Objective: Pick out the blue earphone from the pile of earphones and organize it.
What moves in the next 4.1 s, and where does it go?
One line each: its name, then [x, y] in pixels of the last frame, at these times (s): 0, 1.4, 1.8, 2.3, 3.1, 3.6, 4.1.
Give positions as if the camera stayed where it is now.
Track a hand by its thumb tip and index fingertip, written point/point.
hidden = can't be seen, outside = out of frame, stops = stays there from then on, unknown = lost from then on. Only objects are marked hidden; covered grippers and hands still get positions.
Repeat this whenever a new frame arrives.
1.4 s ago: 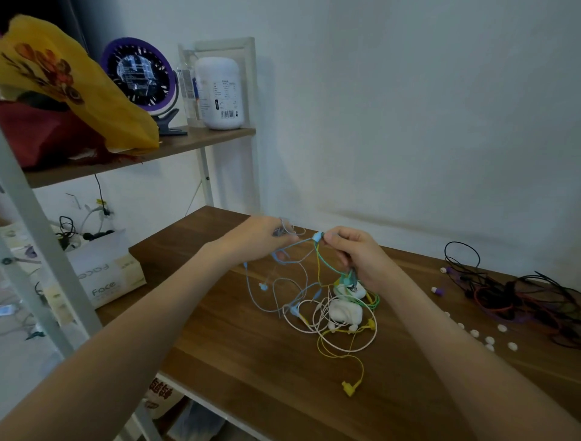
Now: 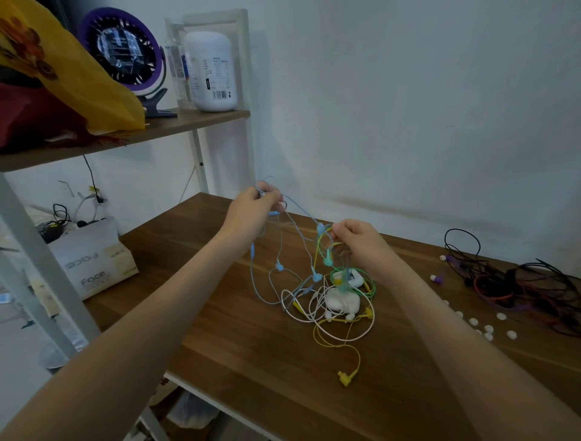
light blue wired earphones: [280, 232] [284, 271] [284, 270] [283, 269] [284, 275] stops
left hand: [276, 191]/[282, 200] [324, 240]/[314, 232] [307, 225]/[311, 237] [304, 233]/[302, 248] [308, 242]/[308, 254] [300, 242]/[296, 251] [321, 255]/[314, 260]
right hand: [333, 224]/[328, 239] [322, 235]/[312, 237] [332, 235]/[327, 230] [332, 240]/[329, 231] [321, 245]/[318, 244] [329, 242]/[320, 242] [331, 250]/[328, 245]

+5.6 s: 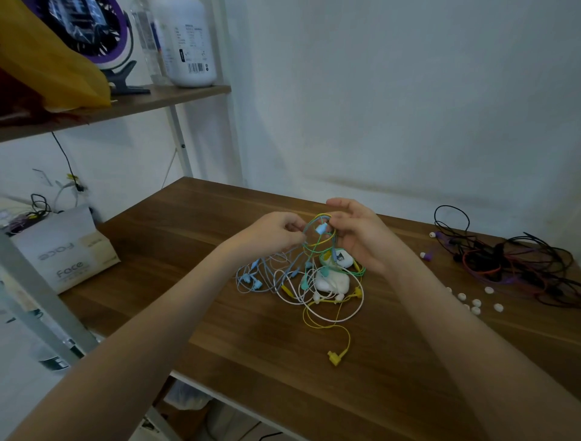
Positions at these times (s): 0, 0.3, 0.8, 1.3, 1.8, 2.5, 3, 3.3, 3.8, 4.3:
light blue wired earphones: [274, 264] [275, 262] [275, 260] [270, 258] [264, 247] [255, 246] [234, 248] [246, 255] [286, 234] [332, 207]
left hand: [307, 235]/[312, 231] [319, 226]/[312, 217] [308, 220]/[304, 229] [295, 223]/[295, 240] [266, 194]/[271, 205] [255, 174]/[257, 185] [238, 160]/[234, 179] [248, 239]/[239, 237] [278, 195]/[284, 215] [350, 195]/[341, 228]
right hand: [328, 222]/[324, 204] [323, 223]/[317, 203] [318, 241]/[312, 225] [342, 214]/[339, 221] [325, 245]/[331, 241] [265, 237]/[263, 241] [220, 259]/[215, 260] [254, 223]/[264, 239] [321, 165]/[321, 178] [382, 140]/[355, 160]

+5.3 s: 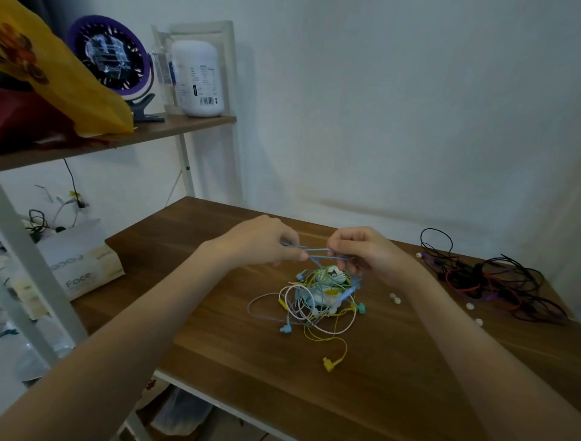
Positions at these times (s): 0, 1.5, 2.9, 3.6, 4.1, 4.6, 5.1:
light blue wired earphones: [318, 259] [273, 208] [316, 230] [295, 221] [263, 213] [256, 211] [256, 208]
left hand: [309, 253]/[297, 260] [252, 186]/[261, 196] [317, 205]/[304, 216] [296, 185]/[286, 203] [250, 182]/[249, 199] [241, 182]/[241, 195] [246, 179]/[242, 193]
right hand: [327, 245]/[330, 256] [347, 231]/[336, 234] [346, 247]/[341, 239] [299, 255]/[295, 246] [314, 244]/[302, 237] [315, 242]/[307, 241] [309, 227]/[301, 226]

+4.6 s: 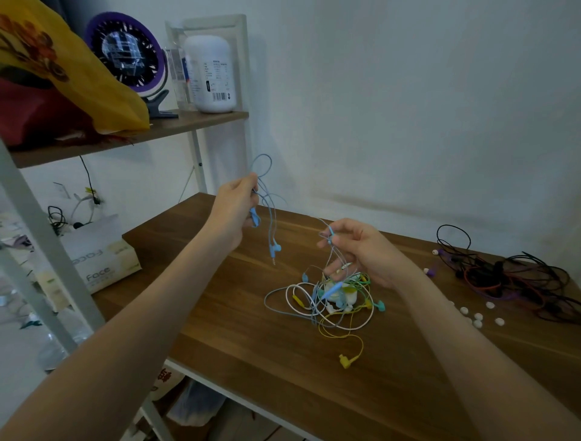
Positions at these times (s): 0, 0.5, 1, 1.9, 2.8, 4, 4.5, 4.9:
light blue wired earphones: [271, 207] [271, 204] [286, 203] [478, 316] [449, 330] [409, 328] [420, 363] [411, 362]
left hand: [256, 178]/[257, 191] [262, 174]/[258, 188] [281, 170]/[278, 191] [458, 272]/[461, 284] [412, 293]/[403, 282] [380, 307]/[358, 308] [417, 344]/[393, 266] [477, 327]/[456, 317]
right hand: [331, 239]/[322, 238] [324, 223]/[316, 222] [335, 229]/[318, 217] [496, 285]/[498, 299] [486, 341]/[474, 339] [510, 324]/[498, 337] [484, 333]/[482, 346] [444, 320]/[451, 310]

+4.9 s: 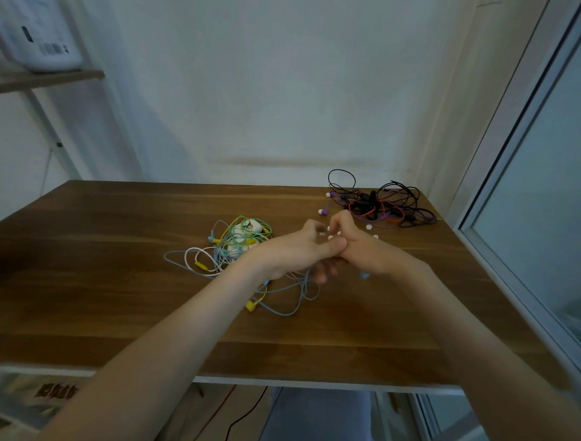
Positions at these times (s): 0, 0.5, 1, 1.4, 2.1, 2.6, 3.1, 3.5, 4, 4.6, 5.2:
light blue wired earphones: [304, 286] [297, 282] [305, 286] [301, 275] [307, 280] stops
white silicone ear tip: hidden hidden hidden [329, 226] [329, 226] [323, 231] [324, 233] [323, 235] [321, 235] [321, 230] [321, 236]
left hand: [346, 241]/[335, 239] [306, 246]/[311, 255] [320, 238]/[326, 257] [306, 233]/[316, 234] [318, 237]/[325, 230] [319, 234]/[326, 230] [317, 233]/[325, 230] [318, 236]/[321, 236] [319, 235]/[320, 234] [316, 231]/[322, 230] [318, 238]/[319, 238]
right hand: [326, 244]/[330, 234] [332, 253]/[327, 248] [313, 257]/[317, 247] [335, 217]/[329, 215] [334, 225]/[330, 223] [324, 230]/[321, 228] [325, 233]/[318, 234] [325, 235]/[319, 235] [322, 235]/[319, 235] [324, 231]/[317, 230] [323, 237]/[317, 237]

